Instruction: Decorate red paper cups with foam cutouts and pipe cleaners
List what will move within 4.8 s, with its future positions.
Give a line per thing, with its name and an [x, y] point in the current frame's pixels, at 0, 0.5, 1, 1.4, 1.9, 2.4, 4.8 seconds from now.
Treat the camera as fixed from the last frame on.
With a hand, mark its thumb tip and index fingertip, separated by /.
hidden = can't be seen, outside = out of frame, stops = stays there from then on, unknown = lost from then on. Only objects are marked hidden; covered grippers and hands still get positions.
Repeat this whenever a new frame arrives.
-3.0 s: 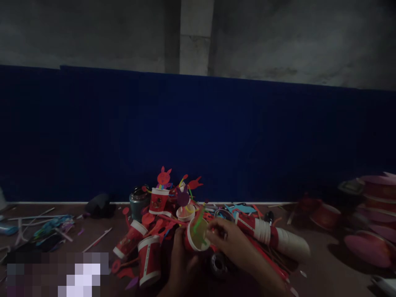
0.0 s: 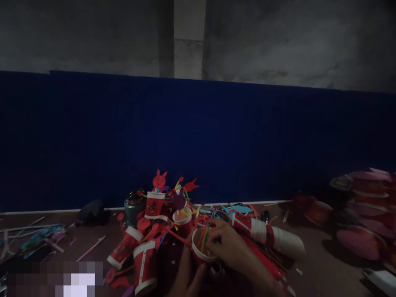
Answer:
red paper cup with yellow and green sticks: [203, 247] [203, 247] [202, 249] [200, 247] [197, 240] [197, 240] [203, 251]
left hand: [204, 262]/[194, 233] [204, 266]/[196, 233] [204, 262]/[196, 235] [203, 259]/[197, 238] [201, 253]/[193, 231] [205, 255]/[192, 228] [209, 266]/[196, 234]
right hand: [211, 244]/[206, 250] [206, 244]/[203, 242] [207, 239]/[202, 243] [208, 235]/[200, 225] [209, 249]/[201, 238] [203, 229]/[201, 233] [210, 231]/[208, 220]

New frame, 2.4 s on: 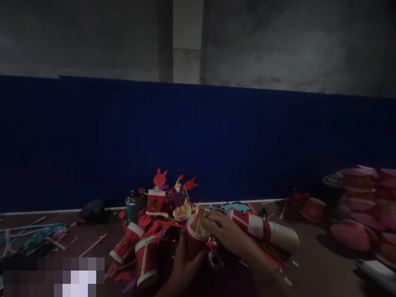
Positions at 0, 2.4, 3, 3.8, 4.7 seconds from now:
red paper cup with yellow and green sticks: [197, 234] [202, 244] [199, 241] [198, 234] [199, 235]
left hand: [204, 248]/[191, 224] [208, 259]/[196, 230] [206, 257]/[190, 228] [204, 248]/[193, 222] [206, 250]/[194, 221]
right hand: [202, 222]/[200, 227] [209, 223]/[206, 213] [209, 239]/[205, 241] [208, 232]/[202, 240] [201, 218]/[201, 224]

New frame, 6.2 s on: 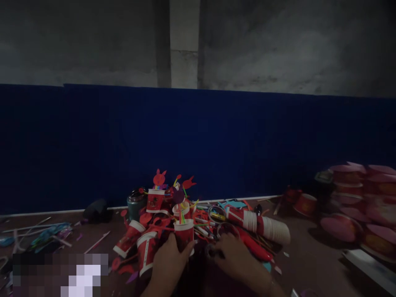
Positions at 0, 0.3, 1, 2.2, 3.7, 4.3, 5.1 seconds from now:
small tape roll: [212, 253] [212, 253] [212, 253] [216, 246] [215, 244] [213, 243] outside
left hand: [189, 241]/[177, 242] [188, 241]/[177, 255] [196, 256]/[198, 264] outside/[219, 296] outside/[201, 278] outside outside

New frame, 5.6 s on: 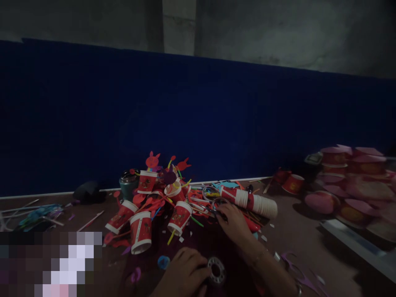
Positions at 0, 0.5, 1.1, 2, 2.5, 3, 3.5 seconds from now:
white marker pen: hidden hidden hidden hidden [213, 199] [200, 244] [212, 236]
left hand: [205, 279]/[212, 271] [214, 280]/[214, 273] [212, 270]/[205, 262] [212, 274]/[209, 270] [206, 269]/[209, 259] [199, 261]/[201, 249] [194, 257]/[195, 239]
right hand: [221, 214]/[216, 211] [200, 205]/[198, 206] [198, 195]/[198, 195] [195, 206]/[198, 205] [220, 199]/[220, 199] [193, 249]/[192, 246] [202, 227]/[203, 234]

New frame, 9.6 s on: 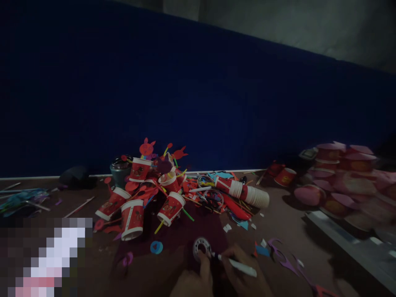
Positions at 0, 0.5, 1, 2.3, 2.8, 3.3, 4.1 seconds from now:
white marker pen: [238, 266] [227, 254] [214, 249] [213, 248] [239, 291] [189, 288] [185, 296]
dark purple foam sheet: [173, 252] [173, 252] [173, 252] [173, 252] [210, 284] [227, 278] [226, 270]
right hand: [223, 257]/[224, 268] [223, 258]/[212, 239] [216, 263]/[200, 240] [215, 263]/[202, 236] outside/[215, 274] [190, 291]/[183, 282] [191, 282]/[183, 266]

